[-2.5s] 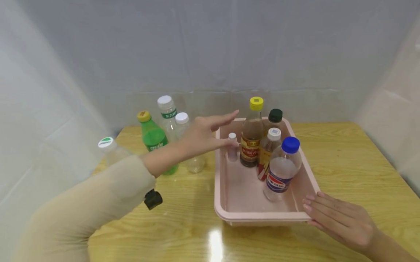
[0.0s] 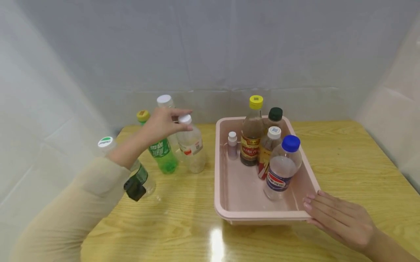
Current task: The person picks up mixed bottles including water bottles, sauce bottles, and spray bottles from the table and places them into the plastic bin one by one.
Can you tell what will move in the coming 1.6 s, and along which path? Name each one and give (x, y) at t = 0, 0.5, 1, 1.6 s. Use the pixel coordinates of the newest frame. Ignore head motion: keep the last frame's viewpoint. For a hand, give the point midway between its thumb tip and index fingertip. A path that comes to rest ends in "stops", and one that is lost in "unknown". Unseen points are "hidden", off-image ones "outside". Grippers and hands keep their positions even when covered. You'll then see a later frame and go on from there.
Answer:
clear bottle with white cap and red-white label: (190, 143) (195, 142) (194, 135) hidden
left hand: (188, 120) (189, 115) (189, 105) unknown

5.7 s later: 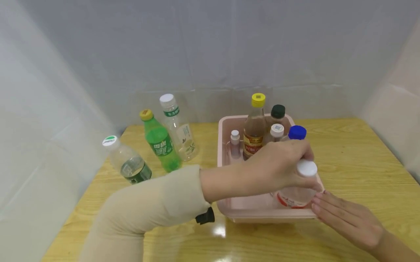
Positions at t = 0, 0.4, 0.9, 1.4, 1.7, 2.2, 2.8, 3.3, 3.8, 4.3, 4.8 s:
left hand: (305, 173) (303, 175) (298, 168) (277, 155) (260, 147) (228, 136) (184, 126) (145, 123) (123, 127) (114, 135) (115, 138)

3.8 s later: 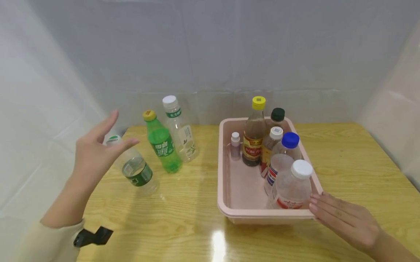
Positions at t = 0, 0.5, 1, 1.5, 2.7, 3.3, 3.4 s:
clear water bottle with dark green label and green-white cap: (134, 166) (134, 166) (134, 164) (137, 165) (166, 136) (178, 114) hidden
left hand: (126, 126) (117, 135) (118, 138) (119, 140) (136, 115) (152, 92) unknown

